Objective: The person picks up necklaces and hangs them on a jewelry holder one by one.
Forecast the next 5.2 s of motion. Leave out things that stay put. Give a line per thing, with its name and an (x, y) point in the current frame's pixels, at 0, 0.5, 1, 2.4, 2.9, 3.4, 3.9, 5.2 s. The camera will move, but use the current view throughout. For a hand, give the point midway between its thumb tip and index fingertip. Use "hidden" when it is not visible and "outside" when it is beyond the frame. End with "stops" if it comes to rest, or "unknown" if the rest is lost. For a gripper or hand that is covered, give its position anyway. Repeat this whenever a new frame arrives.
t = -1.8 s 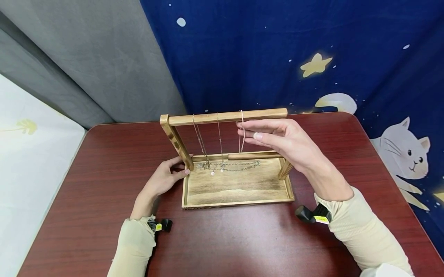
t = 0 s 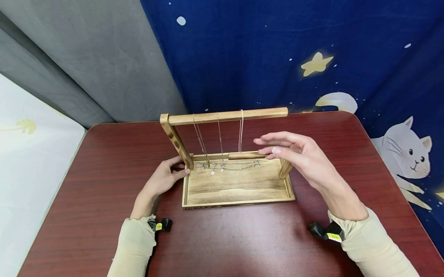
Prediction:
right hand: (263, 144) (264, 154) (258, 167) (244, 175) (240, 174) (238, 170) (237, 168) (235, 168)

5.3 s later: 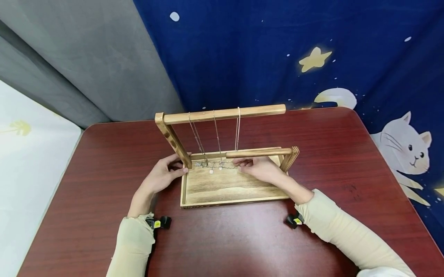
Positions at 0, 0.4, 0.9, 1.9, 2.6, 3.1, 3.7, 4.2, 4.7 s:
right hand: (232, 168) (230, 170) (230, 172) (228, 176) (228, 175) (229, 171) (228, 170) (229, 173) (229, 175)

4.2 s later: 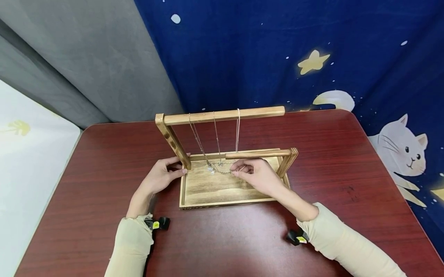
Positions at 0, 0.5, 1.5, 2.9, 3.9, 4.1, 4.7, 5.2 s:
silver link necklace with pendant: (224, 170) (227, 172) (233, 180) (252, 178) (282, 165) (298, 168) (308, 157) (312, 144)
right hand: (229, 173) (228, 175) (229, 175) (256, 169) (292, 158) (301, 157) (324, 143) (327, 133)

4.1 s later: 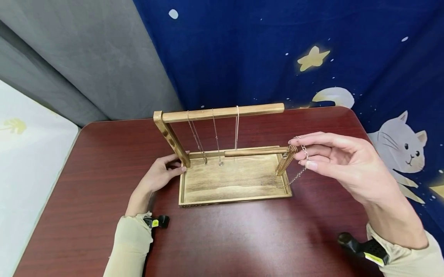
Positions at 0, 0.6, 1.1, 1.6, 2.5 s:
silver link necklace with pendant: (297, 165) (308, 155) (311, 142) (310, 131) (297, 116)
right hand: (300, 155) (323, 140) (327, 130) (323, 113) (309, 93)

